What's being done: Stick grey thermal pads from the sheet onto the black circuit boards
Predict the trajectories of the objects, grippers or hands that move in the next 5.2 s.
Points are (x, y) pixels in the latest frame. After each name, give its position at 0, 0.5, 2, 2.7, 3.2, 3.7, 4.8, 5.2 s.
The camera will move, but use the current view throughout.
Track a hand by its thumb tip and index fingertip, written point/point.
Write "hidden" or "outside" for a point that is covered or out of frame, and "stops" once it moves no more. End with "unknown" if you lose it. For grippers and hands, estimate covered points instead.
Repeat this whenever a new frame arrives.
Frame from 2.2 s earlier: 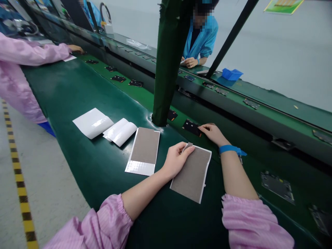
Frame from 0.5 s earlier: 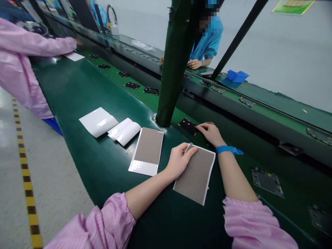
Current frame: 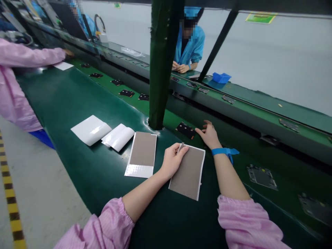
grey thermal pad sheet: (187, 172) (190, 173) (190, 177) (189, 168) (196, 182) (194, 172) (194, 176) (194, 176)
black circuit board: (216, 146) (237, 151) (328, 214) stops
black circuit board: (144, 98) (144, 98) (144, 98) (144, 98) (144, 98) (144, 98) (183, 118) (213, 131)
left hand: (188, 146)/(187, 152) (189, 147)/(184, 155) (191, 149)/(188, 155) (185, 143)/(183, 149) (199, 158)/(196, 155) (196, 156)/(193, 153) stops
right hand: (196, 128)/(202, 122) (228, 152)/(234, 148) (187, 145)/(188, 148) (193, 147)/(191, 133) (186, 122)/(188, 124) (181, 112)/(182, 114) (190, 124)/(194, 120) (215, 131)/(222, 125)

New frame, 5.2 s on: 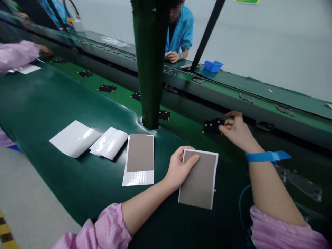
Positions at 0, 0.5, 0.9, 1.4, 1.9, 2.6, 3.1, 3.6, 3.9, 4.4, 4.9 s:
grey thermal pad sheet: (199, 178) (201, 186) (204, 193) (205, 196) (207, 194) (203, 193) (203, 192) (202, 189) (203, 188) (202, 190) (201, 192)
black circuit board: (214, 127) outside stops
black circuit board: (164, 115) (164, 115) (164, 115) (164, 115) (164, 115) (164, 115) (164, 115) (164, 115) (164, 115) (164, 115) (230, 148)
left hand: (198, 154)/(194, 153) (205, 163)/(198, 154) (209, 169)/(202, 165) (211, 173)/(206, 174) (209, 170)/(204, 170) (212, 172)/(204, 170) (211, 171)/(200, 169) (210, 170)/(201, 169) (210, 170)/(201, 170) (210, 171)/(201, 170) (212, 172)/(201, 170)
right hand: (214, 125)/(221, 118) (212, 167)/(210, 159) (220, 172)/(216, 171) (223, 174)/(217, 177) (227, 175)/(222, 179) (225, 175)/(219, 174) (232, 169)/(230, 172) (209, 133)/(210, 136) (213, 135)/(214, 138) (222, 137)/(222, 134) (243, 149)/(249, 146)

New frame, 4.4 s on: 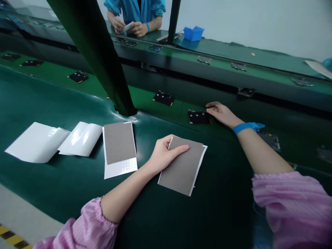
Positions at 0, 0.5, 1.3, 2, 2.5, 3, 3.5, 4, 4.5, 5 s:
grey thermal pad sheet: (183, 166) (182, 168) (180, 163) stops
black circuit board: (199, 117) (214, 121) (273, 146) stops
black circuit board: (164, 98) (164, 98) (164, 98) (164, 98) (197, 107) (208, 109) (229, 121) (269, 142) stops
left hand: (189, 146)/(182, 147) (190, 147)/(181, 148) (185, 142)/(177, 144) stops
right hand: (204, 111)/(205, 108) (222, 119)/(229, 115) (196, 137)/(197, 139) (196, 104)/(196, 106) (201, 107)/(203, 105) (216, 112)/(224, 108) (197, 122)/(197, 124) (190, 137)/(194, 140) (180, 107)/(183, 110) (186, 112)/(189, 112)

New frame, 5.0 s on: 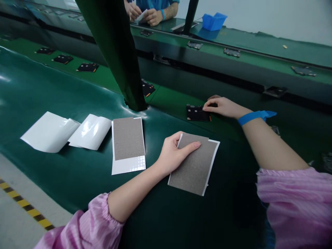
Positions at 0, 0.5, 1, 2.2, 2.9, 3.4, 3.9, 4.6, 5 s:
black circuit board: (198, 113) (211, 116) (245, 125) (250, 137) stops
black circuit board: (147, 89) (147, 89) (147, 89) (147, 89) (147, 89) (192, 101) (254, 109) (309, 146) (309, 146)
right hand: (200, 109)/(202, 110) (221, 120)/(227, 115) (240, 112)/(246, 103) (187, 97)/(187, 99) (189, 102)/(191, 103) (193, 113)/(205, 106) (242, 106)/(253, 94) (197, 132)/(201, 136) (193, 105)/(195, 110)

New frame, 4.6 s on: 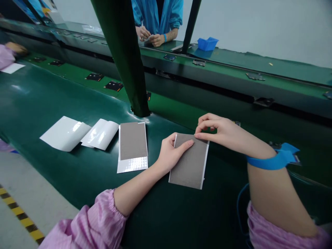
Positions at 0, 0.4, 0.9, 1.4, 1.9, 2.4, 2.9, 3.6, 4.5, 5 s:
grey thermal pad sheet: (189, 161) (191, 165) (179, 162) (178, 159) (178, 164) (184, 179) (191, 165) (191, 174) (192, 172) (192, 169)
black circuit board: (148, 96) (148, 96) (148, 96) (148, 96) (155, 100) (207, 105) (238, 130) (265, 148) stops
left hand: (194, 141)/(187, 142) (193, 140)/(188, 142) (186, 148)/(180, 149) (184, 148)/(181, 149) (185, 150)/(180, 150) (194, 158)/(187, 157) (196, 142)/(189, 143) (202, 151)/(192, 153) (198, 146)/(192, 147) (198, 147)/(193, 149)
right hand: (193, 133)/(197, 138) (190, 111)/(192, 116) (156, 95)/(158, 98) (161, 99)/(165, 101) (169, 106)/(171, 102) (214, 105)/(223, 98) (227, 121)/(228, 122) (204, 148)/(202, 147) (204, 136)/(204, 140) (172, 100)/(175, 104)

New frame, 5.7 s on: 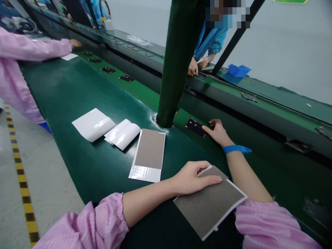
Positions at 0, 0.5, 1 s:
grey thermal pad sheet: (210, 203) (198, 170) (199, 173)
left hand: (223, 180)/(216, 180) (197, 147)/(195, 150) (196, 146)/(194, 150)
right hand: (200, 126)/(206, 125) (208, 139)/(207, 143) (202, 137)/(204, 143)

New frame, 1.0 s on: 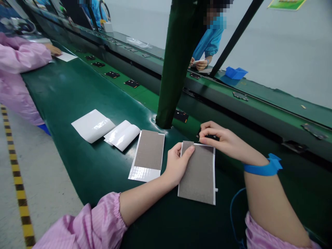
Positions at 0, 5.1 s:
grey thermal pad sheet: (198, 173) (209, 175)
left hand: (195, 146)/(192, 150) (211, 159)/(207, 160)
right hand: (200, 137)/(202, 143) (208, 152)/(209, 152)

